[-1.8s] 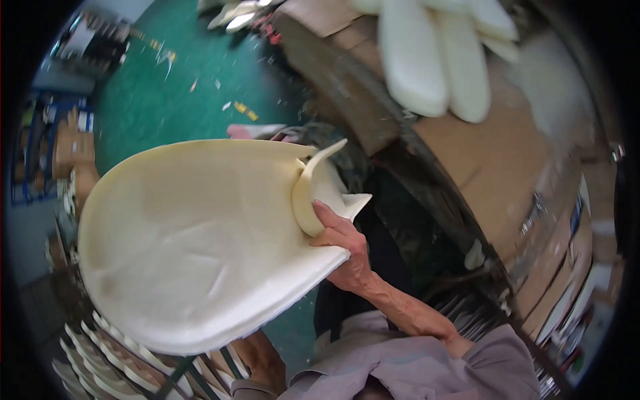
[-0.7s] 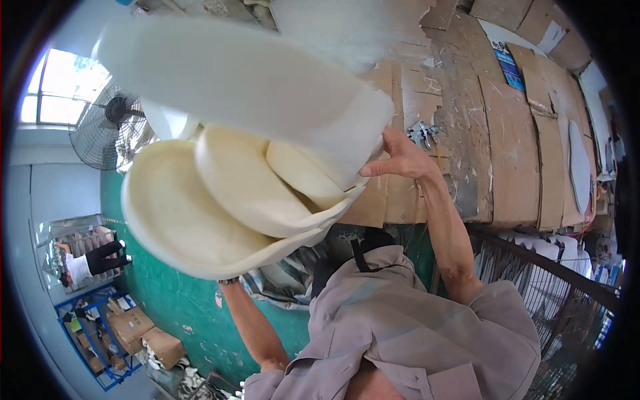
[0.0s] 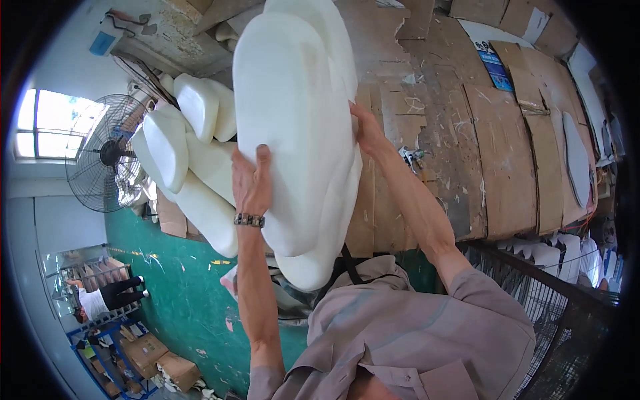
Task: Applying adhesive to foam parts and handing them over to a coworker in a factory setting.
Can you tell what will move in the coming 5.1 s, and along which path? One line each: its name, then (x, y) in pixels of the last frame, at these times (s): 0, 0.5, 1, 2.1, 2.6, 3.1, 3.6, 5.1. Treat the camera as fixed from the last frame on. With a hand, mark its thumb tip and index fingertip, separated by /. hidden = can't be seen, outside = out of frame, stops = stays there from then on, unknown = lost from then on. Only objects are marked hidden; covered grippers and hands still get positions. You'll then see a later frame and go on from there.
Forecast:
stack of cream foam shells: (305, 150) (316, 137) (309, 142) (314, 159) (314, 164) (311, 172) (312, 184) (311, 152)
cream oval foam shell: hidden (310, 15) (314, 30) (369, 13) (302, 143) (290, 166) (305, 161) (321, 173)
cream oval foam shell: (285, 130) (306, 119) (290, 128) (289, 126) hidden hidden hidden hidden
left hand: (267, 145)/(242, 145) (294, 139)/(275, 137) (271, 163)/(254, 157) (278, 151)/(265, 148) (279, 134)/(286, 128) (263, 149)/(283, 136) (273, 172)/(292, 156) (312, 207)/(280, 183)
right hand: (348, 102)/(339, 99) (353, 76)/(349, 76) (325, 49)/(331, 31) unknown

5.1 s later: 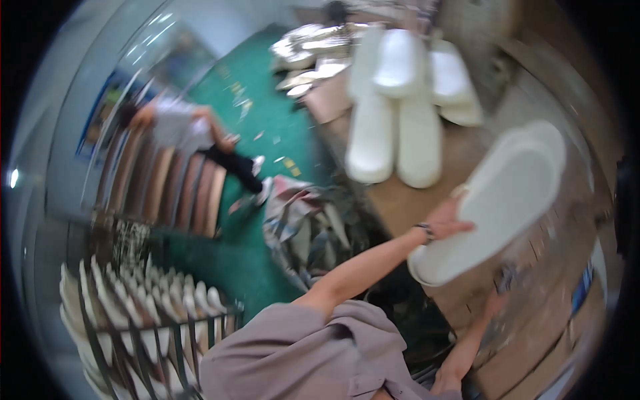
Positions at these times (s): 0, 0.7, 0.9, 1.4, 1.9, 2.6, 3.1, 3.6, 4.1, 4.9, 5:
metal spray gun with green ring: (504, 279) (499, 331) (487, 329) (465, 348) (444, 379) (452, 379) (475, 347) (455, 387) (453, 358) (439, 363) (441, 369)
left hand: (472, 228)/(466, 190) (480, 233)/(472, 193) (479, 235)/(471, 193) (479, 230)/(470, 190) (479, 226)/(467, 188) (479, 230)/(467, 194) (463, 247)/(455, 213) (465, 242)/(455, 210) (462, 249)/(452, 215) (407, 226)/(392, 197) (346, 188)/(320, 163)
right hand: (494, 287)/(501, 288) (485, 326)/(484, 324) (470, 322)/(472, 317) (451, 336)/(460, 325) (433, 376)/(447, 363) (436, 372)/(452, 360) (449, 350)/(461, 342) (439, 388)/(453, 378) (435, 357)/(449, 346) (426, 365)/(448, 350) (429, 370)/(450, 354)

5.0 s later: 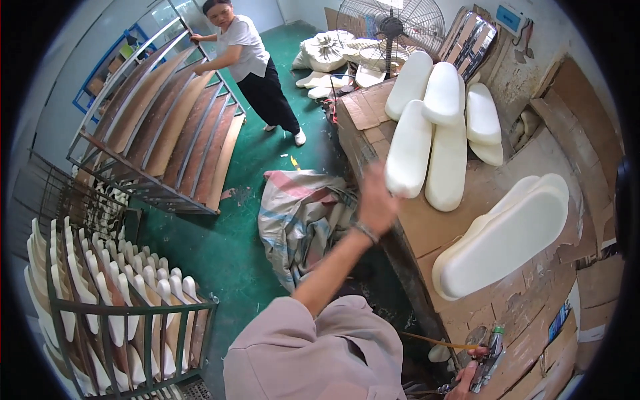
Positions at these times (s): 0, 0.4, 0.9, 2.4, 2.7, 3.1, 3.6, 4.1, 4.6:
metal spray gun with green ring: (488, 358) (492, 372) (494, 383) (470, 384) (479, 376) (470, 379) (466, 389) (479, 393) outside
left hand: (406, 191)/(384, 162) (232, 104)/(165, 105) (369, 184)/(330, 140) (444, 270)/(444, 266) (447, 272)/(446, 267) (447, 269)/(447, 266) (437, 267)/(440, 262) (443, 265)/(447, 263) (443, 263)/(446, 263)
right hand: (477, 360)/(490, 347) (475, 379)/(488, 365) (482, 381)/(504, 366) (460, 384)/(489, 373) (469, 374)/(496, 364) (463, 378)/(492, 368) (458, 390)/(485, 379) (467, 391)/(494, 383) outside/(475, 393)

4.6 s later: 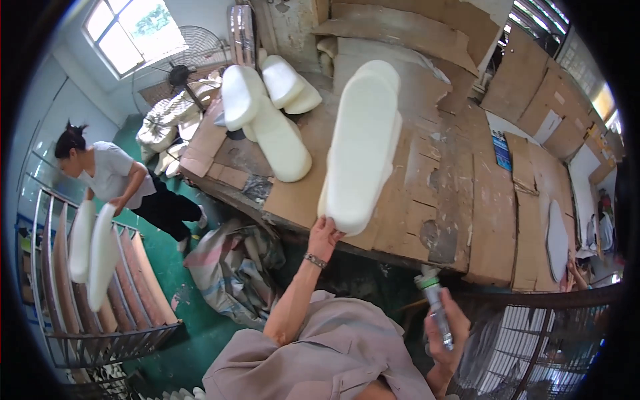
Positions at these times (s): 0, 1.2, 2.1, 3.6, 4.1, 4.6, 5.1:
cream oval foam shell: (362, 152) (363, 155) (237, 84) hidden hidden hidden hidden
cream oval foam shell: hidden hidden (344, 113) (364, 119) (362, 120) (356, 144) (361, 147)
metal spray gun with green ring: (436, 309) (476, 286) (398, 242) (415, 243) (418, 241) (414, 253) (416, 253)
left hand: (329, 218)/(334, 215) (332, 216)/(339, 212) (238, 111)/(241, 104) (368, 151)/(346, 147) (349, 161)/(339, 156) (346, 194)/(334, 187) (336, 190)/(336, 190)
right hand: (429, 321)/(443, 292) (458, 298)/(482, 272) (390, 251)/(406, 222) (409, 255)/(413, 233) (411, 252)/(422, 227) (407, 259)/(418, 231) (406, 257)/(425, 229)

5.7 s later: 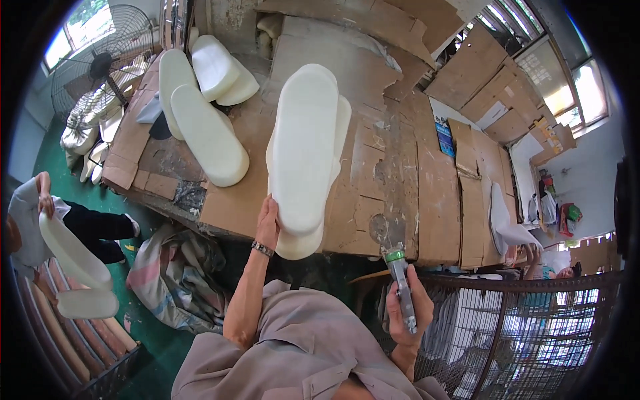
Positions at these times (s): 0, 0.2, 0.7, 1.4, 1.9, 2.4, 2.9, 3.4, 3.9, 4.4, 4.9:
cream oval foam shell: (305, 148) (305, 148) (305, 148) (305, 148) (305, 148) (303, 152) (304, 141) (130, 133) (131, 147) (139, 147) (139, 147)
metal spray gun with green ring: (402, 287) (401, 296) (398, 314) (406, 334) (407, 343) (413, 305) (392, 292) (352, 272) (345, 264) (361, 288) (386, 295)
left hand: (271, 200)/(278, 194) (268, 202)/(277, 195) (269, 210)/(279, 205) (267, 208)/(276, 202) (266, 207)/(277, 199) (274, 208)/(279, 195) (274, 212)/(274, 195) (149, 176)/(150, 171) (147, 180)/(154, 177) (285, 236)/(273, 220) (304, 211)/(293, 199)
right hand: (388, 296)/(405, 269) (391, 305)/(407, 278) (394, 319)/(407, 294) (398, 341)/(409, 318) (402, 349)/(412, 324) (401, 316)/(416, 289) (381, 302)/(397, 266) (345, 282)/(354, 248) (337, 273)/(345, 240) (360, 298)/(365, 267) (377, 306)/(394, 274)

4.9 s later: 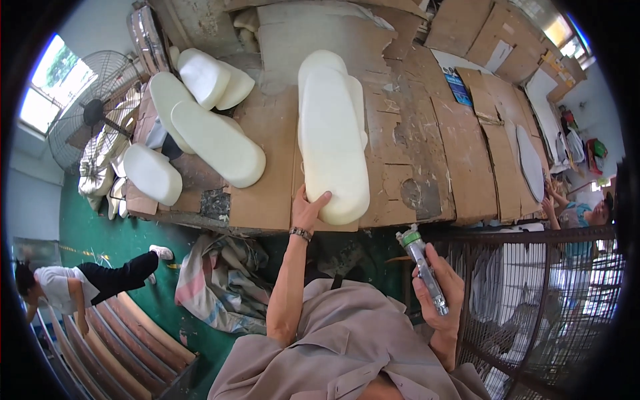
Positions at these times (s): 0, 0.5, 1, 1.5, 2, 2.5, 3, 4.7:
cream oval foam shell: (334, 147) (334, 147) (334, 147) (334, 147) (334, 147) (334, 147) (302, 139) (157, 159)
metal spray gun with green ring: (424, 269) (413, 268) (417, 295) (442, 321) (437, 338) (457, 325) (449, 282) (449, 277)
left hand: (329, 193)/(316, 183) (327, 203)/(310, 191) (309, 217)/(315, 212) (309, 218)/(315, 216) (308, 217)/(313, 213) (310, 218)/(313, 212) (300, 214)/(289, 197) (354, 187)/(311, 175)
right hand: (417, 281)/(429, 245) (404, 281)/(417, 246) (412, 303)/(426, 271) (434, 333)/(445, 305) (436, 344)/(445, 319) (450, 331)/(462, 305) (441, 293)/(453, 261) (444, 286)/(450, 258)

